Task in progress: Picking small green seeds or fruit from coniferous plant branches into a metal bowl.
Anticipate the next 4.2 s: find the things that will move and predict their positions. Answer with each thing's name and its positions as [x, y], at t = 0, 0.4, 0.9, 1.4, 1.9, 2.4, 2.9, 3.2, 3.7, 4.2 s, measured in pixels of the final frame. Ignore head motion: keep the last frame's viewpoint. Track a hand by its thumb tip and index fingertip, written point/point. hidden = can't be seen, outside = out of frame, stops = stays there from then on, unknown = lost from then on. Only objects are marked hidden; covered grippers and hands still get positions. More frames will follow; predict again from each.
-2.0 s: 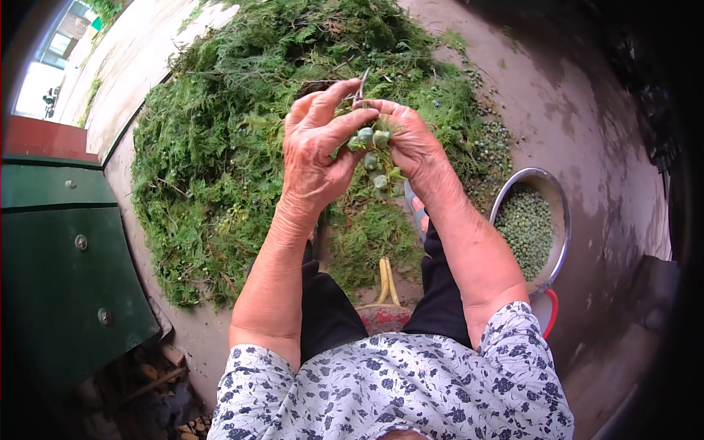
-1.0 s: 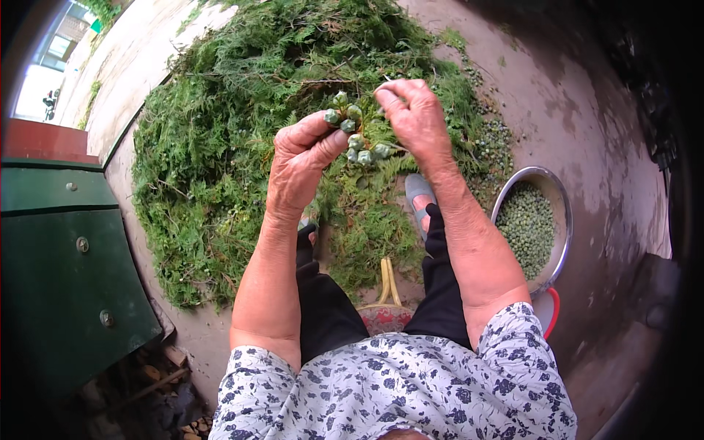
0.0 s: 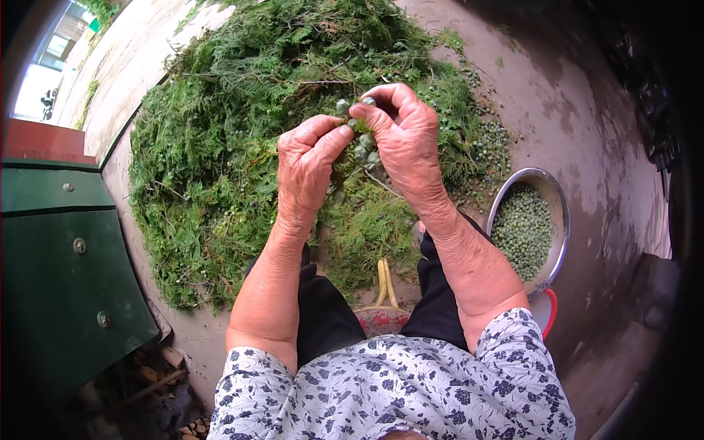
cypress sprig with cone cluster: [357, 152] [356, 157] [357, 166] [353, 156] [350, 155] [345, 160] [342, 166] [340, 168] [343, 175] [342, 177]
handful of green cones: hidden [397, 118] [391, 123] [386, 128] [380, 133] [375, 134] [368, 136] [364, 137] [370, 140] hidden
left hand: [349, 131]/[348, 130] [342, 130]/[345, 134] [349, 130]/[349, 133] [345, 121]/[350, 119] [338, 121]/[341, 115] [331, 116]/[332, 113] [346, 127]/[347, 126] [350, 130]/[351, 133] [336, 120]/[334, 130] [331, 119]/[329, 131]
right hand: [353, 107]/[362, 104] [400, 78]/[389, 86] [339, 110]/[335, 116] [377, 89]/[358, 105] [382, 88]/[369, 99] [348, 108]/[347, 116] [349, 103]/[351, 126] [359, 95]/[353, 117] [367, 101]/[352, 118] [348, 112]/[345, 114]

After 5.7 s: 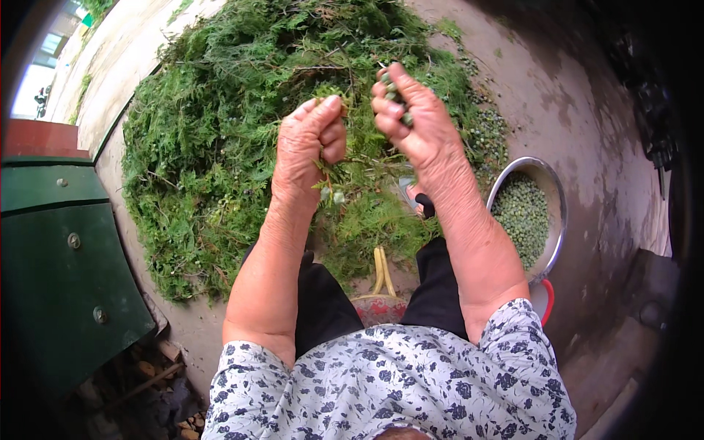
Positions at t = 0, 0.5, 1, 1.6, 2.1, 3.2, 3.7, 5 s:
cypress sprig with cone cluster: [343, 176] [338, 165] [349, 166] [336, 154] [328, 133] [331, 118] [336, 120] [310, 138]
handful of green cones: [396, 99] [550, 185] hidden hidden hidden hidden hidden hidden
left hand: [333, 96]/[335, 114] [290, 87]/[301, 96] [294, 82]/[305, 91] [277, 88]/[290, 96] [310, 86]/[320, 94] [349, 101]/[351, 109] [352, 103]/[348, 106] [295, 77]/[303, 81]
right hand: [398, 68]/[384, 78] [556, 175]/[552, 174] [575, 211]/[575, 213] [491, 131]/[490, 112] [357, 100]/[349, 103] [344, 93]/[355, 89] [368, 76]/[354, 98] [549, 167]/[549, 165]

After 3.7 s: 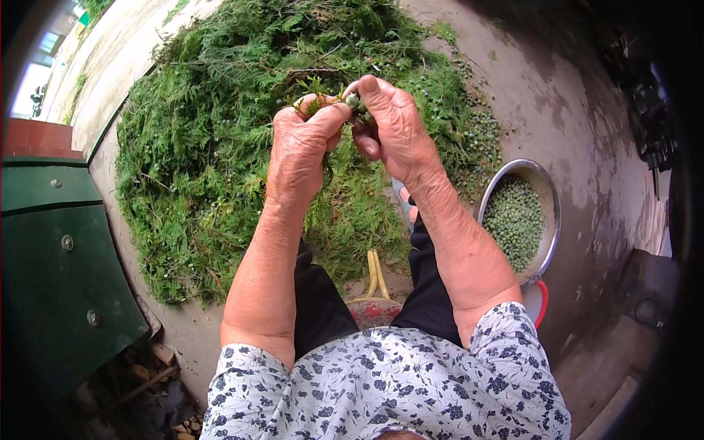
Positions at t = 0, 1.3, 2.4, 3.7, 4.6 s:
cypress sprig with cone cluster: [330, 123] [304, 141] hidden hidden hidden
long forked cypress branch: hidden hidden [407, 67] [368, 74] [315, 72]
left hand: [346, 106]/[342, 109] [289, 79]/[297, 83] [255, 69]/[259, 60] [362, 115]/[362, 105] [317, 94]/[315, 83]
right hand: [363, 79]/[349, 100] [543, 170]/[543, 167] [410, 93]/[406, 100] [418, 76]/[407, 83] [343, 119]/[339, 118]

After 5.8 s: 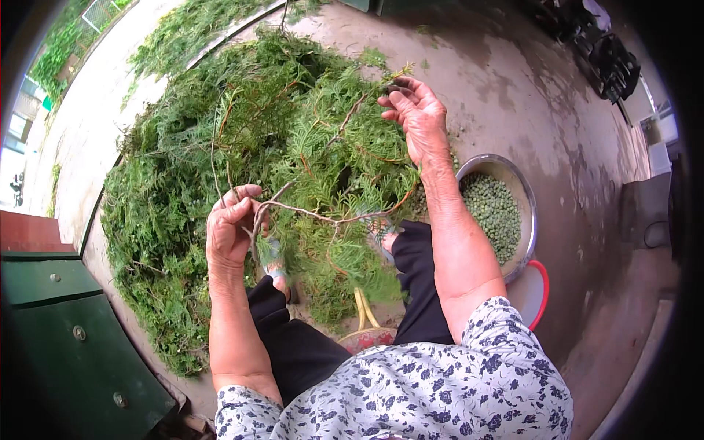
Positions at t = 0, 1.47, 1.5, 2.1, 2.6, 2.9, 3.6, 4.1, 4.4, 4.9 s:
long forked cypress branch: [308, 176] [249, 159] [251, 159] [264, 154] [289, 124] [304, 172] [314, 230] [309, 300] [314, 300] [338, 293]
left hand: [245, 199]/[255, 190] [247, 182]/[244, 170] [252, 179]/[249, 168] [301, 191]/[286, 166] [277, 280]/[276, 258] [236, 362]/[238, 344] [163, 384]/[178, 348] [201, 373]/[190, 363] [203, 367]/[194, 358] [207, 376]/[188, 360]
right hand: [396, 90]/[397, 80] [418, 141]/[415, 139] [400, 148]/[396, 146] [316, 185]/[309, 185] [347, 195]/[333, 188] [360, 220]/[347, 212] [386, 250]/[374, 240] [392, 252]/[384, 245] [388, 268]/[379, 261] [396, 262]/[388, 256]

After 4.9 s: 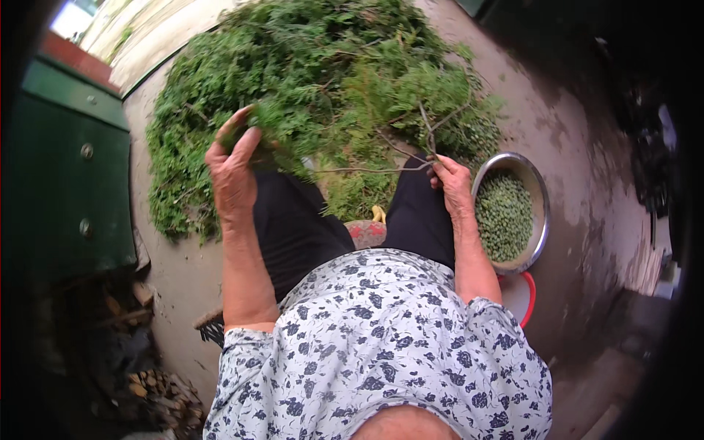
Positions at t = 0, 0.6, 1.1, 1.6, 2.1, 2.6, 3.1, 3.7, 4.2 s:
long forked cypress branch: [396, 132] [413, 130] [412, 123] [411, 113] [420, 114] [372, 174] outside hidden hidden
left hand: [253, 130]/[247, 109] [252, 141]/[253, 131] [248, 135]/[250, 141] [232, 117]/[242, 126] [194, 130]/[209, 135] [243, 135]/[242, 131] [248, 121]/[251, 117] [330, 150]/[326, 124] [319, 111]/[325, 104]
right hand: [434, 162]/[429, 157] [441, 163]/[441, 153] [440, 166]/[441, 169] [438, 160]/[438, 148] [449, 149]/[447, 141] [402, 164]/[400, 163] outside [336, 134]/[323, 139] [490, 176]/[491, 170]

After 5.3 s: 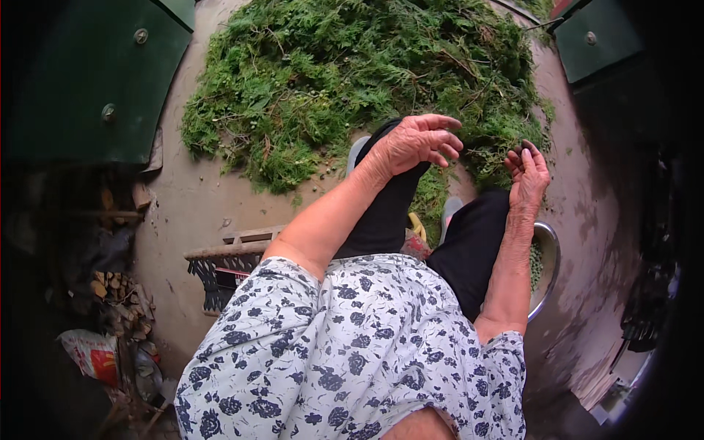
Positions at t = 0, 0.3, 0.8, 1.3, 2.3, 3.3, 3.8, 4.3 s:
small leafy cypress sprig: hidden hidden hidden hidden [480, 129] [463, 171] [451, 189] [457, 174]
left hand: [448, 131]/[458, 126] [407, 113]/[420, 106] [313, 140]/[303, 137] [318, 135]/[304, 128] [455, 152]/[455, 128] [452, 169]/[457, 164] [448, 169]/[446, 160] [442, 150]/[442, 152]
right hand: [528, 152]/[525, 144] [505, 139]/[503, 130] [505, 146]/[501, 138] [514, 147]/[510, 141] [483, 147]/[477, 140] [492, 154]/[500, 145] [459, 171]/[462, 160] [496, 157]/[491, 148]

